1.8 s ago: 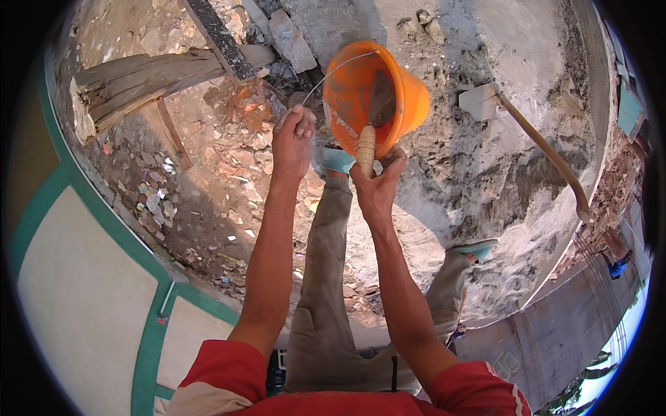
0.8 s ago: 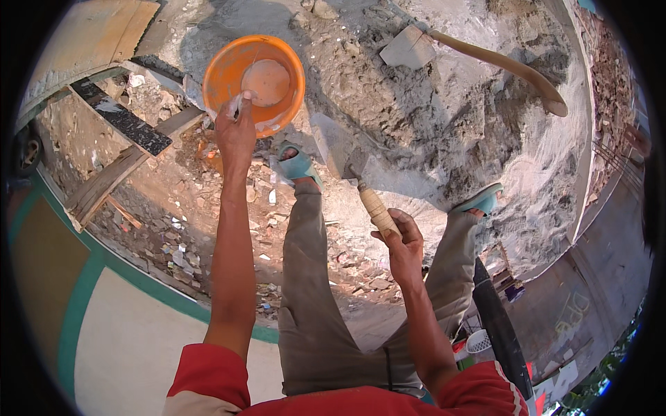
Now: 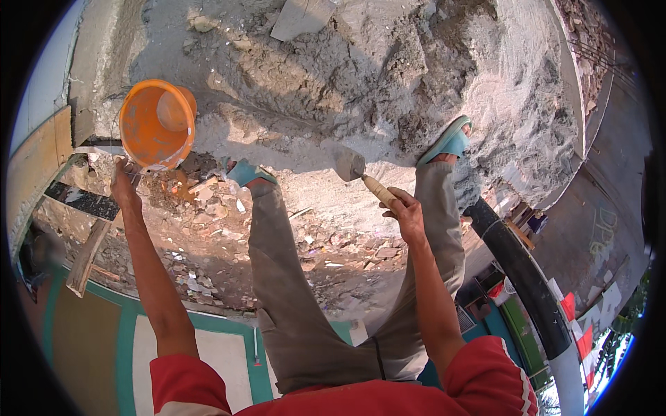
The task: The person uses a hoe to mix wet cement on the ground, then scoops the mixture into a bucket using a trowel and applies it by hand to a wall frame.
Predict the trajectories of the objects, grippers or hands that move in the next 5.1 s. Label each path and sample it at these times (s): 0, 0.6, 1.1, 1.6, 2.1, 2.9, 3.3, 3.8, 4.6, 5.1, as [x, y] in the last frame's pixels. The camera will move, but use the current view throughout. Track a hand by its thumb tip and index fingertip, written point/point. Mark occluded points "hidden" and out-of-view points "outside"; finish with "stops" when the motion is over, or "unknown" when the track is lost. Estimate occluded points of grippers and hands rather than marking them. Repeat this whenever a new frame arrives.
orange bucket with wire handle and chipped rim: [158, 125] [156, 134] [158, 147] [155, 153] stops
trowel with wooden handle: [364, 178] [461, 140] [499, 134] stops
hoe with long wooden handle: [305, 16] [305, 16] [305, 16] outside [342, 58] [304, 66] [347, 92] [316, 94] [338, 94] [270, 124]
left hand: [121, 158]/[127, 159] [115, 163]/[130, 164] [138, 164]/[138, 169] outside [349, 165]/[336, 149] [338, 198]/[330, 192] [373, 241]/[364, 230] [331, 212]/[324, 202] [340, 246]/[317, 218] outside/[139, 400]
right hand: [391, 198]/[388, 191] [490, 177]/[484, 167] [510, 149]/[508, 150] outside [321, 49]/[329, 49] [278, 89]/[292, 79] [330, 134]/[340, 126] [294, 108]/[299, 108] [311, 70]/[316, 76] [213, 78]/[221, 87]

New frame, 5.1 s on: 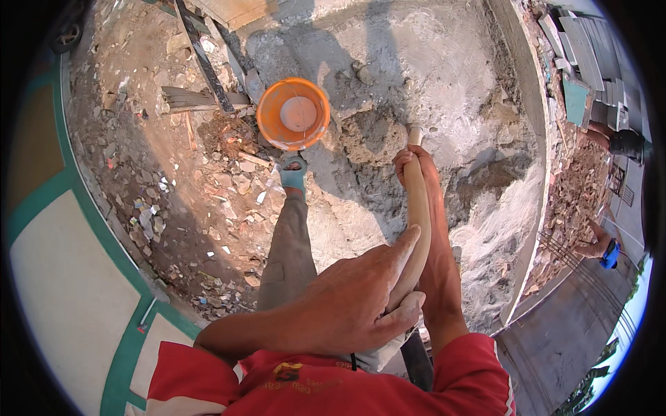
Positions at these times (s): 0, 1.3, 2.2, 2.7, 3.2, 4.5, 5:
hoe with long wooden handle: [414, 182] [386, 165] [378, 180] [391, 188] [338, 173] [425, 129] [492, 191]
left hand: [413, 300]/[405, 227] [310, 249]/[307, 239] [368, 248]/[359, 239] [388, 240]/[375, 229] [245, 308]/[236, 271] [428, 173]/[425, 173] [479, 249]/[483, 235]
right hand: [408, 142]/[407, 149] [379, 160]/[383, 158] [375, 180]/[372, 186] [397, 175]/[392, 178] [366, 140]/[363, 140] [432, 245]/[429, 241] [494, 222]/[487, 217]

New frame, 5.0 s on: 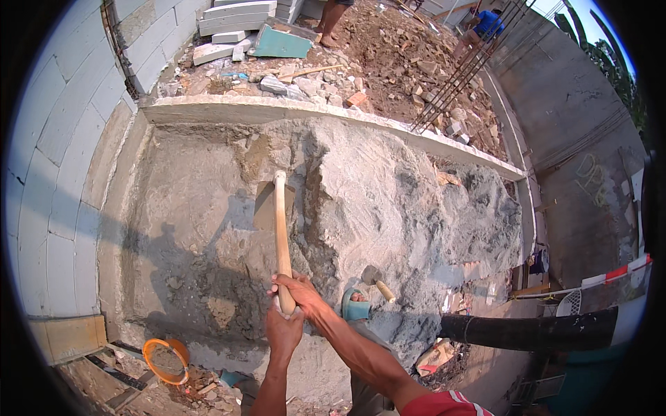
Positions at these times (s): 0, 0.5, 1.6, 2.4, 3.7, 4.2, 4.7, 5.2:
orange bucket with wire handle and chipped rim: [166, 361] [166, 361] [166, 361] [165, 363] outside outside hidden hidden
trowel with wooden handle: [378, 283] [378, 283] [378, 283] [420, 323] outside [144, 414] hidden hidden
hoe with long wooden handle: [282, 234] [380, 136] [358, 134] [358, 134] [358, 134] [358, 134] hidden hidden
left hand: [301, 307]/[290, 292] [273, 373]/[262, 365] [243, 398]/[240, 394] [169, 364]/[168, 364] outside unknown
right hand: [277, 274]/[276, 276] [394, 122]/[394, 128] [386, 254]/[397, 257] [436, 329]/[447, 325] outside outside unknown

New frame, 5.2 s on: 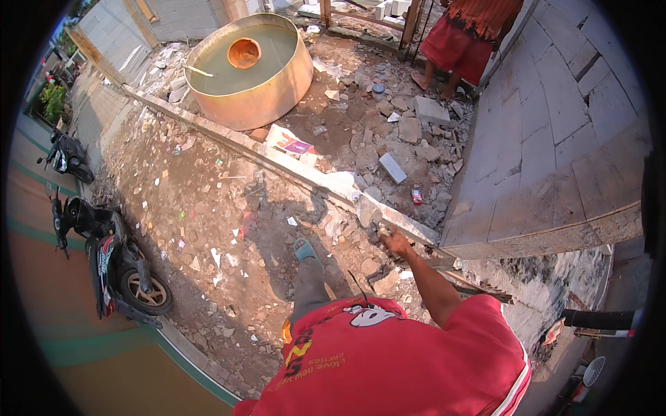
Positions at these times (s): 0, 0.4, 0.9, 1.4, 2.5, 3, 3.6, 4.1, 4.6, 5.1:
orange bucket with wire handle and chipped rim: [286, 331] [246, 268] [241, 193] [294, 98] [344, 11] [366, 24] [378, 48] [376, 60] [381, 54] [381, 54]
trowel with wooden handle: [375, 220] [410, 219] [385, 201] [398, 136] [406, 77] [425, 62] [412, 55] [390, 52] [392, 67] [389, 69]
left hand: [277, 343]/[281, 347] [233, 281]/[234, 287] [221, 201]/[224, 206] [271, 118]/[272, 120] [343, 21]/[343, 25] [366, 31]/[364, 36] [372, 58]/[373, 60] [364, 69]/[357, 71] [370, 65]/[368, 62] [371, 66]/[368, 63]
right hand: [379, 238]/[382, 232] [399, 234]/[402, 233] [380, 213]/[384, 216] [393, 150]/[400, 155] [402, 89]/[403, 92] [421, 71]/[423, 75] [412, 61]/[416, 67] [397, 59]/[400, 59] [394, 71]/[396, 74] [390, 74]/[392, 78]

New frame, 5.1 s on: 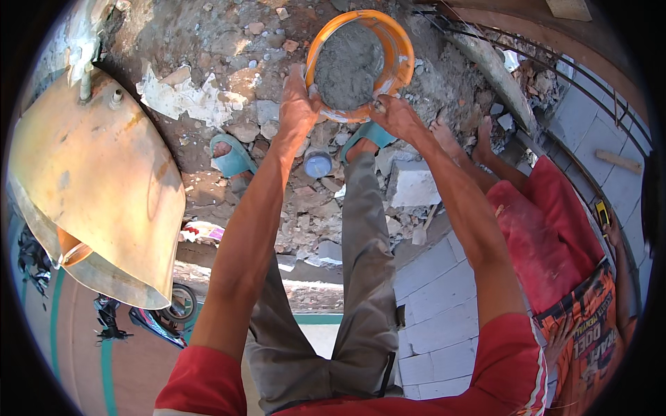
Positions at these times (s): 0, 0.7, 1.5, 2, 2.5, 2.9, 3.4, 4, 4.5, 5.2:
orange bucket with wire handle and chipped rim: [359, 66] [349, 62] [368, 64] [375, 70] [371, 69] [358, 64] [361, 64] [366, 65] [369, 66] [372, 67]
trowel with wooden handle: [376, 102] [428, 124] [420, 92] [408, 62] [375, 101] [410, 110] [451, 90] [445, 71] [439, 56] [449, 78]
left hand: [315, 89]/[307, 70] [300, 84]/[300, 68] [319, 86]/[318, 64] [337, 96]/[337, 76] [326, 94]/[323, 73] [309, 87]/[305, 68] [311, 88]/[305, 66] [314, 84]/[305, 67] [314, 85]/[309, 69] [320, 86]/[315, 70]
right hand: [373, 113]/[380, 103] [420, 135]/[419, 134] [436, 122]/[447, 105] [416, 101]/[420, 90] [374, 120]/[375, 103] [412, 130]/[410, 117] [449, 88]/[446, 91] [441, 57]/[447, 52] [448, 78]/[449, 72] [448, 97]/[453, 89]

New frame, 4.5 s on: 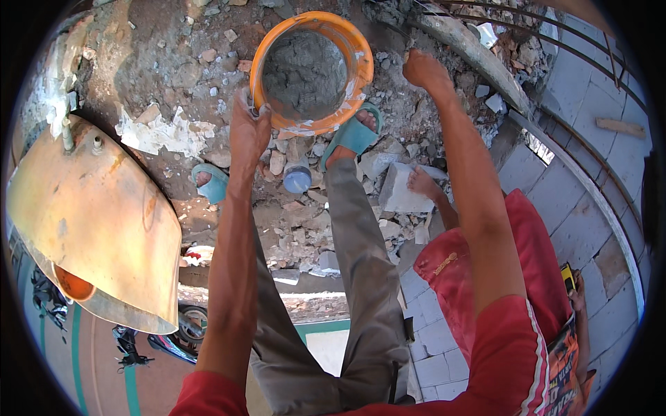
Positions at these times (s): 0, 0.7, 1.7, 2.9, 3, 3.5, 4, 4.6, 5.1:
orange bucket with wire handle and chipped rim: [311, 74] [319, 73] [311, 88] [315, 93] [309, 92] [319, 82] [293, 75] [287, 69] [287, 69]
trowel with wooden handle: [398, 44] [412, 66] [356, 95] [344, 106] [331, 113] [335, 118] [334, 122] [413, 66] [390, 42]
left hand: [261, 106]/[253, 91] [267, 106]/[260, 91] [297, 119]/[285, 95] [293, 130]/[285, 109] [284, 127]/[275, 106] [264, 114]/[257, 87] [241, 112]/[236, 96] [228, 192]/[223, 179] [225, 281]/[217, 266]
right hand: [411, 66]/[413, 59] [414, 87]/[420, 77] [366, 130]/[379, 115] [338, 120]/[348, 110] [324, 127]/[333, 112] [325, 140]/[329, 122] [340, 148]/[342, 145] [405, 67]/[405, 78] [374, 70]/[386, 63]

